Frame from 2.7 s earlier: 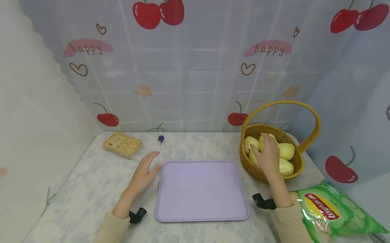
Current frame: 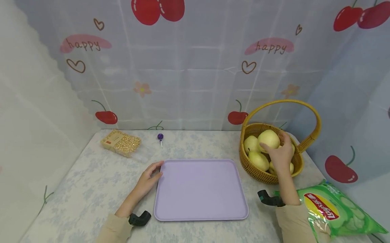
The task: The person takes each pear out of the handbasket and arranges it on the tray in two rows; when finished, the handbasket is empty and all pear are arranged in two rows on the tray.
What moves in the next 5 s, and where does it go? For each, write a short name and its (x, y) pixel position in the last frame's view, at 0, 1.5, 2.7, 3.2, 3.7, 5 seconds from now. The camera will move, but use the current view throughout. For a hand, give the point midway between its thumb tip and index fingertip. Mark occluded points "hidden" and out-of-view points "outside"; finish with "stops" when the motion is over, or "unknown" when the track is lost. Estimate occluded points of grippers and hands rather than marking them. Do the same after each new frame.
pale yellow pear: (269, 140) (179, 170) (178, 172) stops
right hand: (272, 137) (180, 166) (180, 165) (181, 164) (220, 143) (265, 146)

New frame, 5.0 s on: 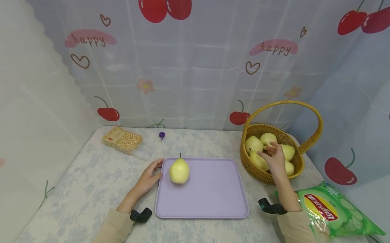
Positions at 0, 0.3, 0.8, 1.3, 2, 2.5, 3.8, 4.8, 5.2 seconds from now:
pale yellow pear: (258, 161) (258, 161) (258, 159) (260, 159) (264, 150) (236, 152) (203, 169) stops
right hand: (266, 147) (263, 149) (261, 153) (263, 153) (272, 141) (243, 143) (208, 160) stops

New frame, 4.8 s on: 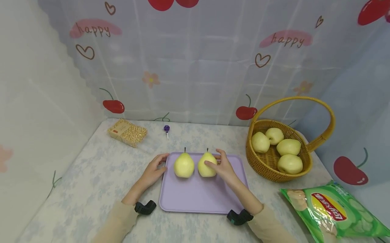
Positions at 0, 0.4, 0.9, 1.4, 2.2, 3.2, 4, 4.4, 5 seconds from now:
right hand: (213, 155) (212, 153) (214, 153) (215, 151) (269, 132) (273, 130) (270, 133) (270, 134) (271, 138)

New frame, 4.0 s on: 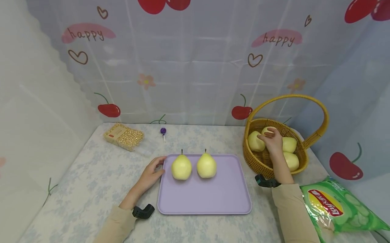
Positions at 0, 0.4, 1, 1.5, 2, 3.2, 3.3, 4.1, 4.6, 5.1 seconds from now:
pale yellow pear: (256, 141) (256, 141) (256, 141) (256, 140) (258, 137) (244, 145) (240, 147) (231, 162) stops
right hand: (265, 131) (265, 132) (267, 136) (265, 136) (266, 132) (250, 138) (246, 142) (234, 156) stops

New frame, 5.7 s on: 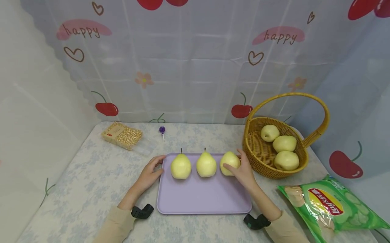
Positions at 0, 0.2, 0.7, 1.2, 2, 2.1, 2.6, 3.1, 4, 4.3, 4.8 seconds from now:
pale yellow pear: (286, 161) (286, 161) (286, 161) (286, 161) (286, 161) (286, 161) (287, 162) (285, 161) (279, 160) (280, 154) (266, 150)
right hand: (233, 156) (233, 156) (234, 155) (264, 138) (298, 144) (297, 145) (293, 148) (289, 152) (279, 152) (283, 146) (270, 142)

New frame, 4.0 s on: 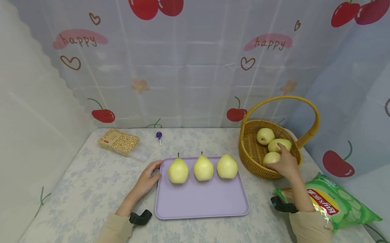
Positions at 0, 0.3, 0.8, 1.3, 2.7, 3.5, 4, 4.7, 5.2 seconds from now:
pale yellow pear: (274, 160) (275, 154) (261, 150) (219, 168) (177, 200) stops
right hand: (274, 153) (278, 147) (265, 144) (219, 162) (175, 198) (175, 199) (175, 198) (176, 194) (176, 194)

